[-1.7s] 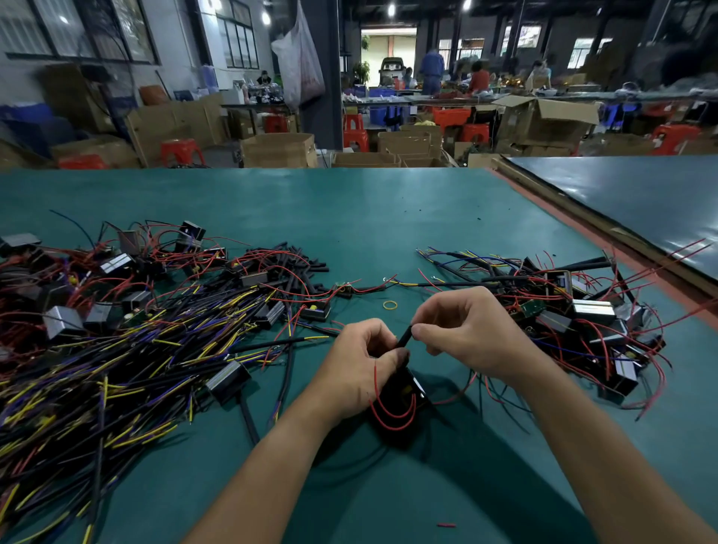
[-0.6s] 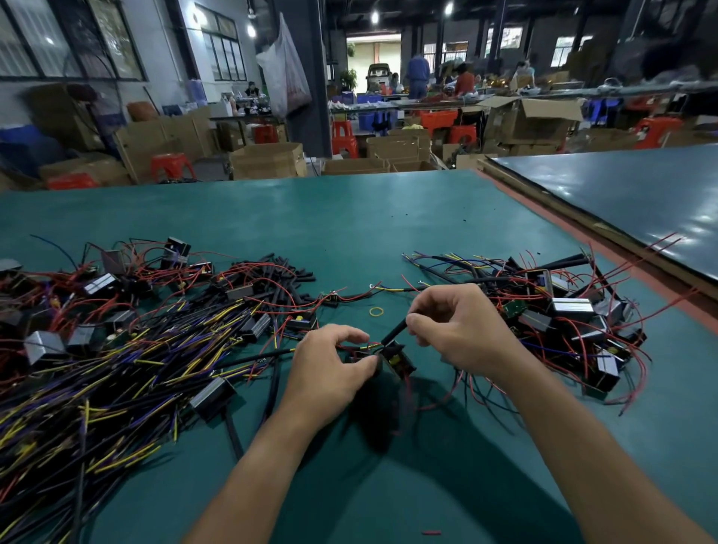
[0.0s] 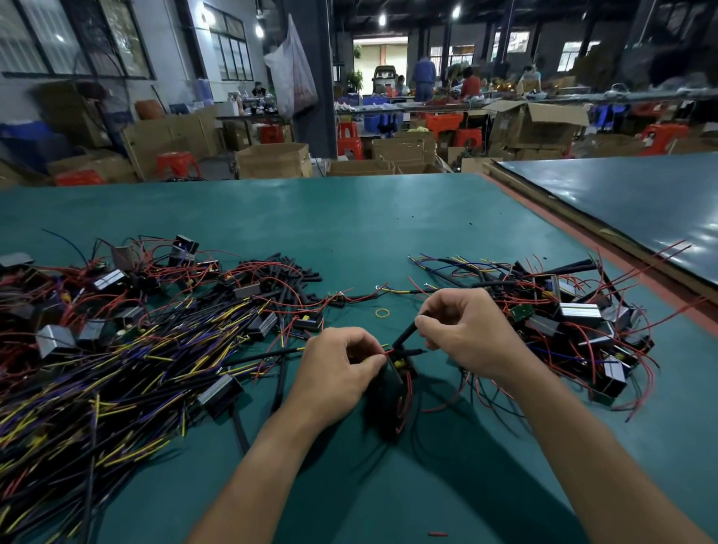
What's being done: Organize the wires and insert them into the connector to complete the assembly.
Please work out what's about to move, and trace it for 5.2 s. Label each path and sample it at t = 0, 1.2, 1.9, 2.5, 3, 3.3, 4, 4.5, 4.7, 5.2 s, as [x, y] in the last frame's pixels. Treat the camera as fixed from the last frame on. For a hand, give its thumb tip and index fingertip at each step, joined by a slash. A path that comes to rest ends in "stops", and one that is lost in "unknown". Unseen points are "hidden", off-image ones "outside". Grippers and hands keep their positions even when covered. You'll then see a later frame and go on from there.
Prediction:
small black module with red wires and black sleeves: [398, 368] [413, 385] [411, 370] [406, 371] [410, 375] [404, 383] [402, 394] [389, 397] [396, 393] [398, 394]
left hand: [383, 358]/[384, 363] [383, 366]/[385, 369] [392, 361]/[390, 365] [390, 350]/[383, 361] [395, 353]/[389, 361] [398, 347]/[395, 354] [399, 358]/[395, 368] [414, 386]/[405, 357] [405, 366]/[405, 360] [407, 365]/[403, 360]
right hand: [417, 320]/[422, 329] [405, 333]/[415, 335] [407, 321]/[418, 321] [405, 324]/[415, 326] [403, 329]/[413, 333] [399, 336]/[406, 339] [412, 322]/[415, 327] [414, 320]/[414, 330] [412, 320]/[413, 330] [404, 332]/[404, 332]

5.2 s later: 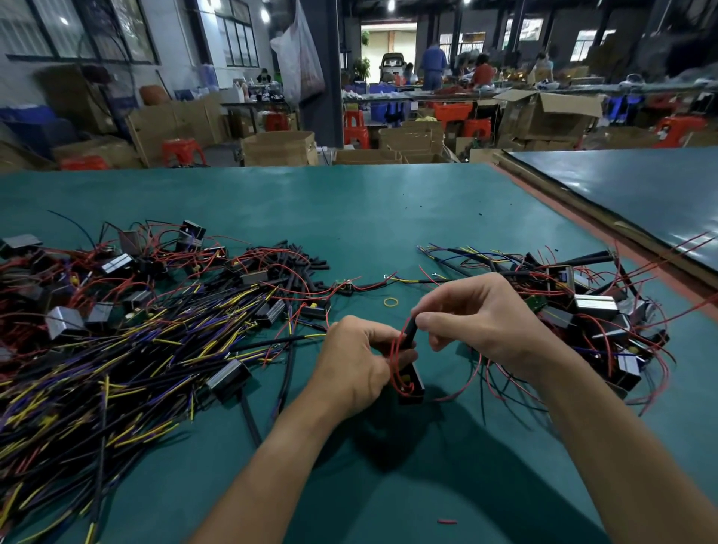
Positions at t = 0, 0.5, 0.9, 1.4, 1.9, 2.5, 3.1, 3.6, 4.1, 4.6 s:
small black module with red wires and black sleeves: [407, 382] [408, 382] [410, 381] [405, 383] [400, 385] [386, 377] [391, 377] stops
black-sleeved cable with yellow and purple wires: [267, 343] [267, 343] [267, 343] [270, 297] [275, 238] [473, 260] [460, 253] [464, 262] [462, 262] [451, 268]
right hand: [415, 320]/[415, 320] [422, 304]/[424, 312] [429, 296]/[428, 306] [238, 323]/[241, 323] [265, 238]/[268, 233] [466, 250]/[451, 265] [452, 270]/[437, 265] [460, 250]/[443, 262] [454, 254]/[446, 271] [438, 269]/[437, 287]

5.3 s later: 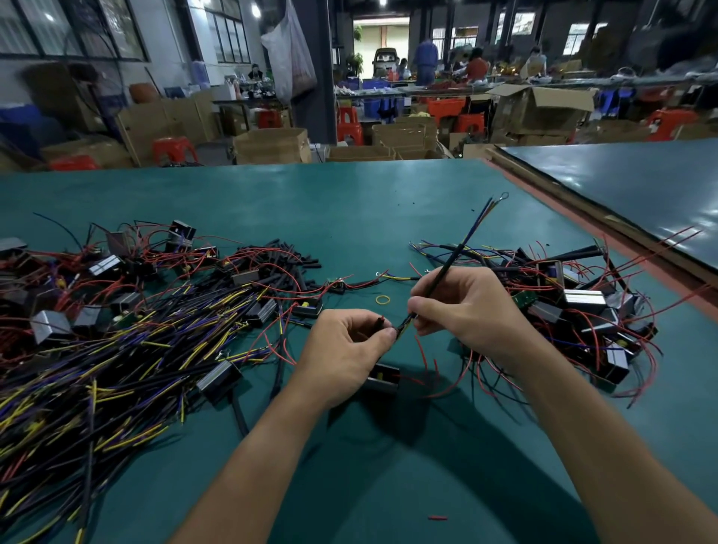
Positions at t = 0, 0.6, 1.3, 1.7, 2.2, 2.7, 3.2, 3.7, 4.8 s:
black-sleeved cable with yellow and purple wires: [444, 271] [440, 265] [434, 265] [418, 268] [429, 262] [437, 271] [439, 276] [439, 277] [437, 286]
left hand: [394, 331]/[394, 343] [395, 328]/[398, 328] [393, 330]/[399, 333] [393, 325]/[395, 337] [393, 324]/[398, 333] [388, 332]/[385, 327] [390, 333]/[391, 332] [389, 336]/[388, 333] [388, 341]/[385, 340]
right hand: [409, 303]/[414, 301] [407, 295]/[416, 297] [401, 304]/[412, 301] [400, 311]/[401, 305] [402, 305]/[402, 316] [408, 307]/[398, 315] [403, 312]/[392, 311] [401, 314]/[388, 314] [398, 322]/[393, 326]

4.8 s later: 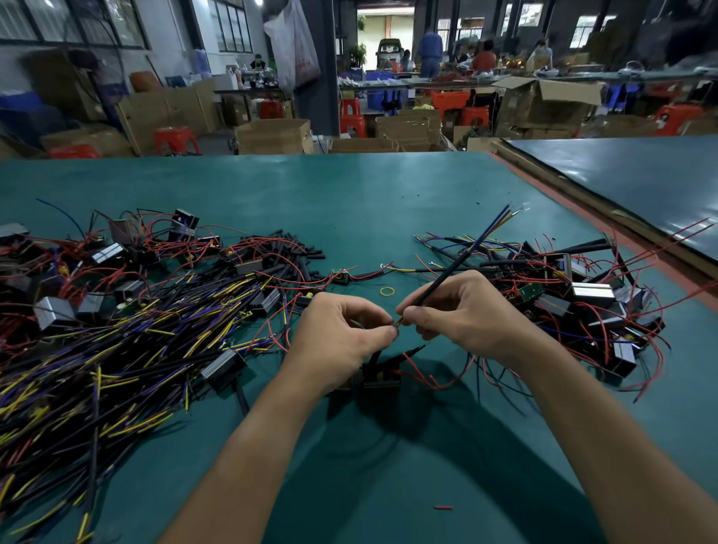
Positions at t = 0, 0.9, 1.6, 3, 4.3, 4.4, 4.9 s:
small black module with red wires and black sleeves: [380, 377] [380, 379] [380, 382] [380, 391] [375, 417] [377, 417] [381, 405]
left hand: [394, 331]/[391, 330] [396, 340]/[394, 329] [400, 340]/[402, 343] [397, 322]/[400, 332] [401, 337]/[412, 342] [401, 337]/[414, 343] [405, 320]/[408, 331]
right hand: [404, 312]/[399, 316] [399, 330]/[404, 336] [407, 319]/[412, 329] [404, 320]/[404, 326] [406, 327]/[405, 331] [404, 327]/[403, 330] [405, 322]/[408, 323]

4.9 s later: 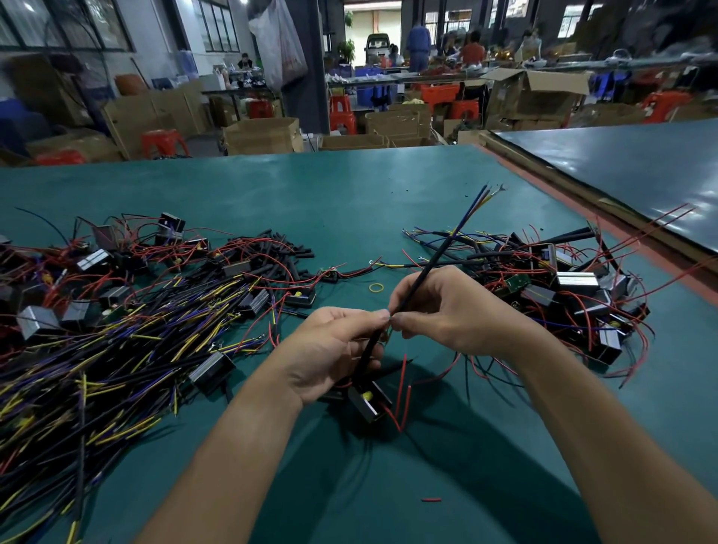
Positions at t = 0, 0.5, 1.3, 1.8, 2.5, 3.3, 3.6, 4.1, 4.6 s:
small black module with red wires and black sleeves: [369, 402] [369, 402] [367, 403] [363, 403] [360, 408] [355, 404] [352, 411] [362, 390] [368, 388]
black-sleeved cable with yellow and purple wires: [432, 265] [414, 261] [402, 260] [411, 264] [388, 278] [417, 264] [422, 268] [397, 258] [383, 264]
left hand: [391, 316]/[394, 326] [390, 319]/[393, 330] [391, 326]/[391, 344] [386, 324]/[385, 337] [386, 343]/[386, 342] [384, 351]/[378, 339] [382, 351]/[372, 347] [385, 328]/[380, 321] [394, 337]/[392, 325]
right hand: [391, 317]/[394, 318] [393, 305]/[390, 320] [390, 306]/[399, 324] [392, 316]/[392, 325] [389, 320]/[405, 336] [392, 314]/[393, 325] [398, 324]/[393, 333] [387, 313]/[386, 320] [389, 311]/[400, 324]

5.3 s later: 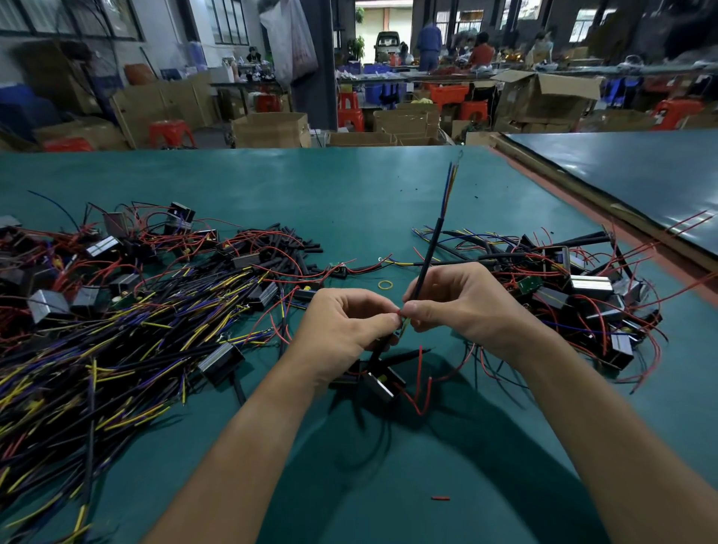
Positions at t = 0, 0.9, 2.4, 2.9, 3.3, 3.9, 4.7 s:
black-sleeved cable with yellow and purple wires: [430, 254] [422, 266] [434, 263] [436, 279] [437, 270] [430, 260] [438, 272]
right hand: [401, 309]/[404, 305] [406, 324]/[405, 327] [401, 315]/[407, 323] [408, 328]/[414, 339] [402, 318]/[404, 325] [401, 308]/[406, 317] [399, 321]/[402, 328]

